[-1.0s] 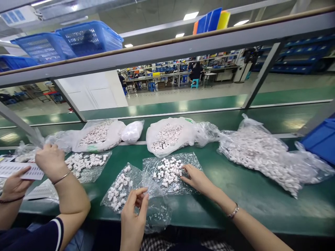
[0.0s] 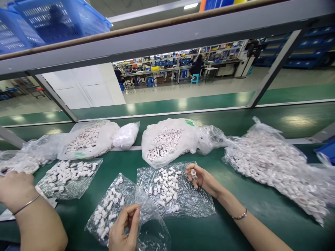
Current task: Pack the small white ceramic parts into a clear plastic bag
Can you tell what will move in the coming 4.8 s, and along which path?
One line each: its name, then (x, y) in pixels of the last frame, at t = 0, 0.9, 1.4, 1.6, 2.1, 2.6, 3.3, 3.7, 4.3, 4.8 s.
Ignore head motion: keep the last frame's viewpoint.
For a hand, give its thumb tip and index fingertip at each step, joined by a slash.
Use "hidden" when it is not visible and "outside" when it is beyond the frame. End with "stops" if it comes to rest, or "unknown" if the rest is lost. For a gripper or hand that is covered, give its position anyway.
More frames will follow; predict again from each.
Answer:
clear plastic bag with white parts: (124, 208) (124, 208) (123, 208) (123, 207) (120, 207) (114, 213) (120, 211) (120, 209) stops
handful of white ceramic parts: (194, 174) (187, 177) (189, 173) (190, 178) (180, 188) hidden hidden hidden hidden hidden
handful of white ceramic parts: hidden hidden hidden hidden hidden hidden (176, 209) (181, 188) (181, 194) (188, 190)
right hand: (193, 165)/(187, 173) (179, 175)/(182, 178) (185, 163)/(183, 173) (183, 165)/(183, 176) (174, 190)/(174, 192) (133, 237)/(124, 237) (176, 209)/(179, 211) (177, 190)/(177, 185) (174, 196)/(177, 194) (182, 177)/(182, 190)

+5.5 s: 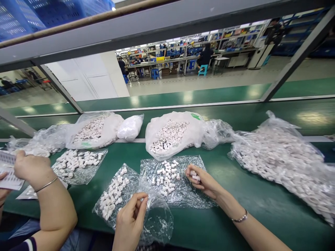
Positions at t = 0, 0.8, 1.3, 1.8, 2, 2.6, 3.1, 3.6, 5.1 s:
clear plastic bag with white parts: (126, 195) (119, 200) (122, 196) (124, 195) (124, 195) (123, 196) (122, 196) (123, 196) (116, 198)
handful of white ceramic parts: hidden hidden (164, 192) (181, 186) (179, 185) (178, 189) (179, 192) (177, 189) hidden
left hand: (148, 200)/(148, 200) (152, 204)/(155, 201) (141, 201)/(143, 202) (144, 201)/(146, 202) (145, 200)/(147, 202) (140, 202)/(141, 202) (138, 203)/(140, 203) (139, 203)/(140, 203) (140, 205)/(143, 203)
right hand: (191, 164)/(187, 175) (143, 220)/(137, 222) (168, 194)/(167, 198) (179, 182)/(177, 188) (172, 185)/(174, 185) (168, 189)/(171, 194) (171, 182)/(171, 193) (167, 188)/(167, 191) (134, 223)/(123, 229)

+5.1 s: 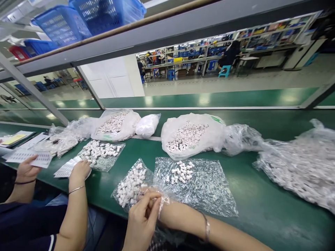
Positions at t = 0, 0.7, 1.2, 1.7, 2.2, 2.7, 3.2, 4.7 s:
clear plastic bag with white parts: (136, 188) (143, 188) (141, 187) (137, 190) (136, 194) (136, 197) (138, 196) (139, 195)
handful of white ceramic parts: hidden (195, 172) (191, 172) (199, 171) (184, 177) (183, 179) (202, 174) (192, 173)
left hand: (158, 199)/(160, 198) (164, 196)/(164, 198) (164, 191)/(166, 195) (164, 193)/(167, 193) (164, 199)/(167, 199) (164, 202)/(168, 202) stops
right hand: (151, 214)/(141, 218) (191, 173)/(193, 179) (189, 173)/(191, 173) (191, 170)/(190, 171) (184, 181)/(182, 177) (182, 181)/(182, 179) (199, 166)/(196, 172) (183, 171)/(187, 179)

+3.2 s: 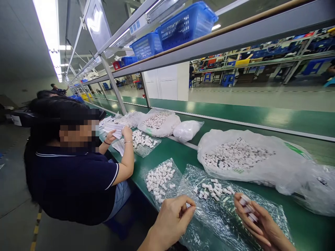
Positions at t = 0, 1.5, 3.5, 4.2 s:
handful of white ceramic parts: (248, 208) (232, 200) hidden hidden
handful of white ceramic parts: hidden hidden (228, 191) (248, 191)
left hand: (193, 207)/(195, 211) (190, 208)/(193, 212) (199, 204)/(203, 204) (195, 204)/(198, 208)
right hand: (247, 197)/(238, 202) (219, 191)/(222, 204) (227, 194)/(229, 190) (248, 190)/(242, 191)

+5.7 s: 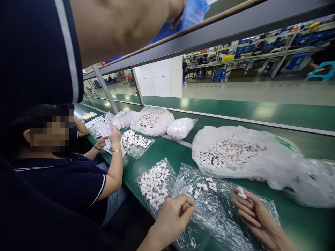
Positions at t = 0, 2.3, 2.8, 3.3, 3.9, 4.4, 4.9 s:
clear plastic bag with white parts: (162, 191) (154, 190) (157, 188) (156, 184) (161, 190) (157, 186) (157, 187)
handful of white ceramic parts: hidden hidden hidden (205, 184) (209, 181) (212, 183) (215, 187)
left hand: (193, 207)/(196, 213) (192, 206)/(196, 204) (193, 201)/(197, 200) (185, 198)/(189, 196) (183, 200)/(185, 206) (181, 199)/(184, 200) (178, 201)/(182, 201)

